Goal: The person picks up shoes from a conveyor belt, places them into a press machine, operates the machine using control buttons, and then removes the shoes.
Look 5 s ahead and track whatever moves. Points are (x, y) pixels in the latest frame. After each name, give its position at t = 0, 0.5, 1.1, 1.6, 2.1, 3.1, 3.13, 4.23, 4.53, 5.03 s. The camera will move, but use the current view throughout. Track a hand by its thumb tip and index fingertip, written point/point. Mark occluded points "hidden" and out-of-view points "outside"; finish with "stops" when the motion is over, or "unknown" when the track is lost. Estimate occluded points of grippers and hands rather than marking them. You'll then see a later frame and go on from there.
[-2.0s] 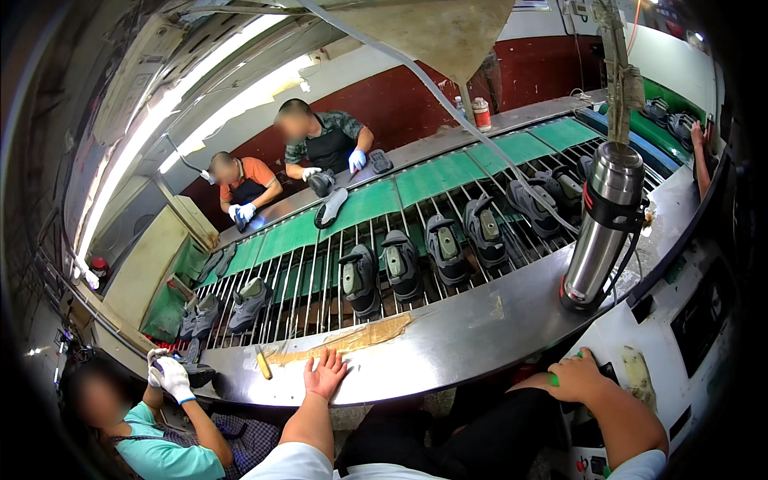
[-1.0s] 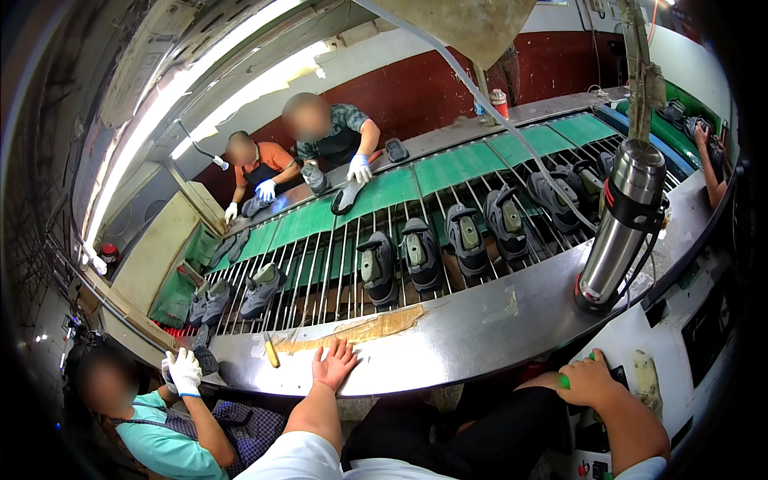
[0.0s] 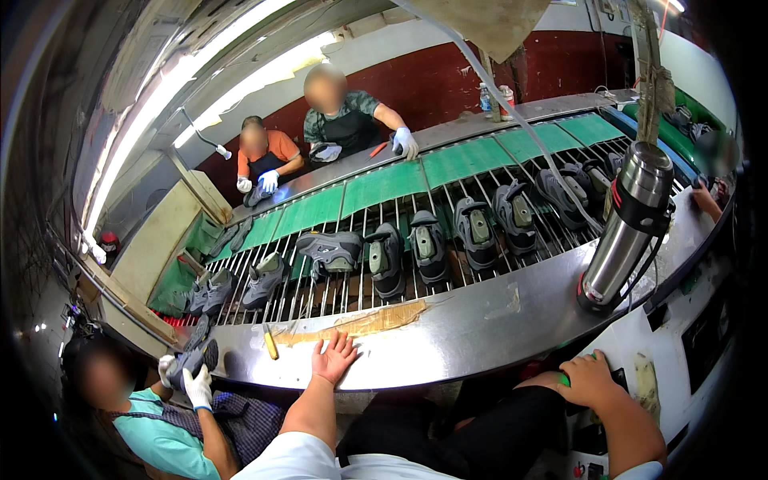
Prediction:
gray sneaker on a green last: (192, 362) (192, 362) (192, 362) (299, 287) (299, 286) (495, 460) (501, 462) outside outside hidden
left hand: (322, 340)/(336, 331) (324, 339)/(341, 332) (293, 310)/(304, 305) (293, 283)/(302, 308) (291, 279)/(307, 281) (503, 405)/(528, 415) (506, 407)/(531, 419) (546, 405)/(548, 418) (603, 422)/(605, 427) (485, 330)/(485, 333)
right hand: (562, 386)/(566, 370) (596, 339)/(599, 339) (609, 325)/(608, 327) (632, 324)/(631, 324) (624, 319)/(623, 323) (589, 394)/(586, 395) (594, 401)/(592, 402) outside unknown

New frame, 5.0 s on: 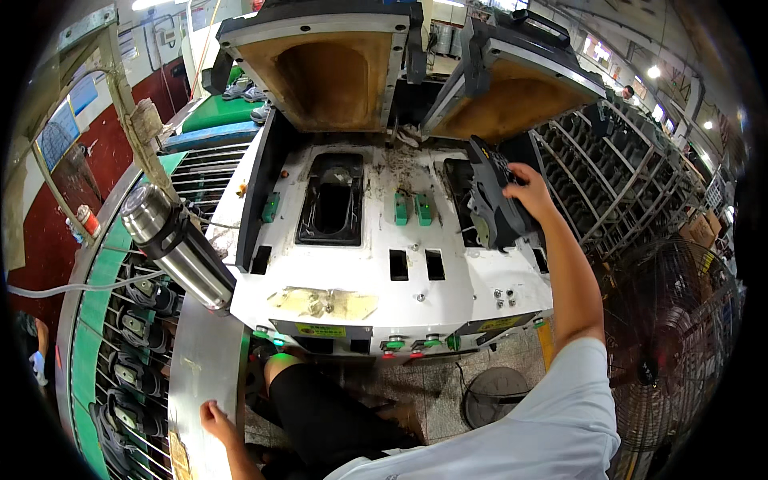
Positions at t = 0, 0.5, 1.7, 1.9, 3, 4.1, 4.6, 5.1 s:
gray sneaker on a green last: (498, 194) (486, 179) (479, 190) (479, 190) hidden hidden hidden hidden
gray sneaker on a green last: (110, 438) (110, 438) (110, 438) (110, 438) (110, 438) (110, 438) (118, 414) (109, 414)
left hand: (212, 406)/(216, 406) (213, 418)/(215, 421) (417, 375)/(415, 371) (437, 357)/(435, 355) (220, 443)/(226, 447) (188, 450)/(192, 448) (130, 449)/(117, 455) (109, 435)/(99, 436)
right hand: (505, 191)/(507, 165) (480, 172)/(488, 157) (538, 328)/(532, 333) (543, 325)/(534, 333) (352, 173)/(361, 166) (297, 379)/(326, 395) (293, 381)/(320, 392) (292, 384)/(319, 394)

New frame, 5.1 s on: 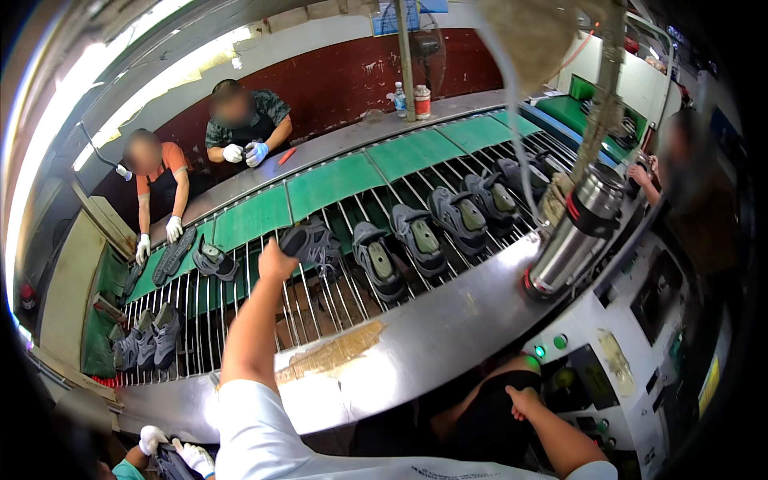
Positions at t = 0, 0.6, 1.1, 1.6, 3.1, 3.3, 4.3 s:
gray sneaker on a green last: (311, 246) (475, 446) (599, 406) (681, 293) hidden hidden hidden
left hand: (293, 261)/(278, 249) (401, 377)/(399, 356) (451, 360)/(452, 364) (413, 370)/(412, 374) (461, 368)/(458, 375) (436, 340)/(437, 344) (432, 340)/(428, 329)
right hand: (507, 388)/(512, 412) (484, 397)/(437, 411) (612, 402)/(590, 378) (683, 273)/(697, 274) (634, 413)/(638, 412) (633, 409)/(635, 412) (687, 378)/(692, 370)

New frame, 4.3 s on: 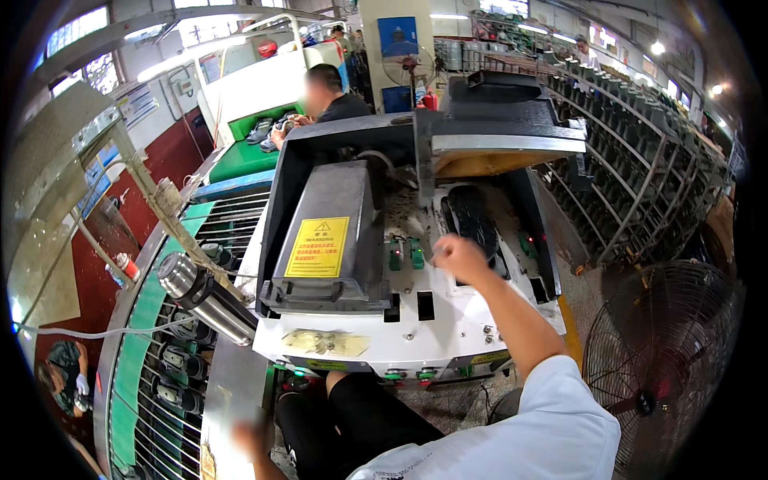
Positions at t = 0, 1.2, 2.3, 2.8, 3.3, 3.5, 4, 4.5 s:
gray sneaker on a green last: (470, 221) (383, 343) (176, 417) (178, 407) stops
gray sneaker on a green last: (130, 475) (130, 475) (130, 475) (122, 463) (131, 469) (130, 463) outside (252, 427)
left hand: (251, 422)/(241, 418) (286, 425)/(302, 398) (172, 416)/(169, 425) (144, 458)/(147, 475) (135, 466)/outside (143, 470)/(145, 477) outside (275, 466)/(280, 433)
right hand: (443, 261)/(445, 248) (401, 371)/(384, 349) (233, 446)/(234, 446) (234, 472)/(235, 471) (232, 475)/(232, 474) (233, 472)/(232, 471) (220, 456)/(219, 450) (311, 439)/(308, 396)

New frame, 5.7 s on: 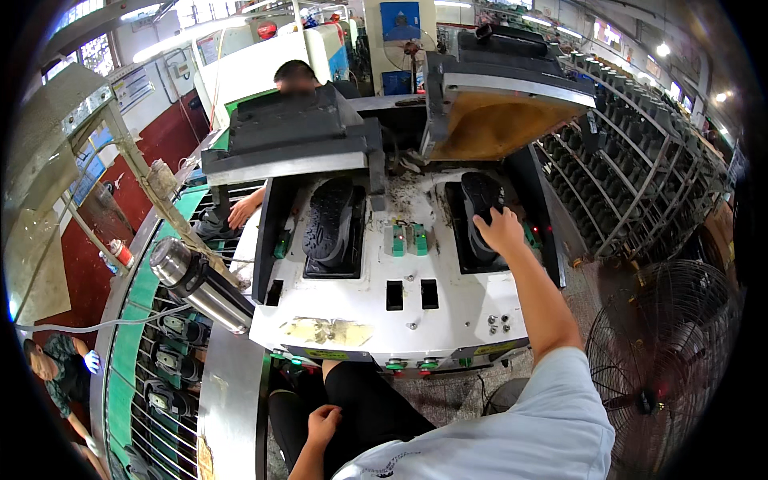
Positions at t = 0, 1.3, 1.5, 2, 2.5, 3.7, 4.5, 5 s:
gray sneaker on a green last: (329, 220) (324, 209) (334, 209) (355, 256) (181, 440) (163, 411) stops
gray sneaker on a green last: hidden hidden hidden hidden hidden (171, 474) (155, 464) outside
left hand: (338, 410)/(341, 410) (261, 441)/(252, 439) (269, 438)/(262, 436) (260, 428)/(258, 425) (191, 477)/(185, 446) (167, 460)/(185, 478) (163, 475)/(153, 470) outside/(225, 462)
right hand: (478, 225)/(495, 205) (312, 219)/(336, 191) (321, 222)/(353, 192) (339, 291)/(359, 269) (228, 427)/(215, 411) (295, 425)/(293, 419) (286, 429)/(282, 425) (276, 476)/(220, 454)

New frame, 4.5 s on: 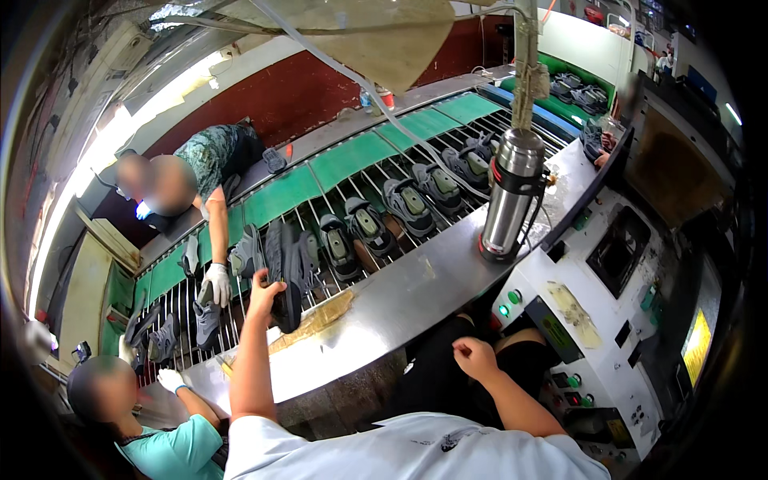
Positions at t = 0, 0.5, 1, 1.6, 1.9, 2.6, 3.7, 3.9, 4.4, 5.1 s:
gray sneaker on a green last: hidden hidden hidden hidden hidden (694, 339) (673, 392) (626, 363) (334, 293) (330, 249)
gray sneaker on a green last: (288, 274) (439, 383) (551, 373) (635, 234) (628, 239) (632, 243) hidden hidden hidden hidden
left hand: (283, 286)/(271, 272) (412, 408)/(451, 359) (466, 375)/(476, 369) (390, 325)/(385, 325) (390, 325)/(386, 327) (500, 291)/(506, 291) (485, 353)/(490, 349) (500, 365)/(521, 348) (325, 315)/(324, 300) (304, 255)/(296, 260)
right hand: (456, 351)/(456, 346) (448, 394)/(432, 341) (526, 395)/(578, 347) (638, 221)/(662, 221) (627, 230)/(648, 233) (666, 359)/(681, 352) (653, 400)/(669, 397) (609, 397)/(615, 367) (416, 383)/(406, 361) (365, 342)/(366, 334)

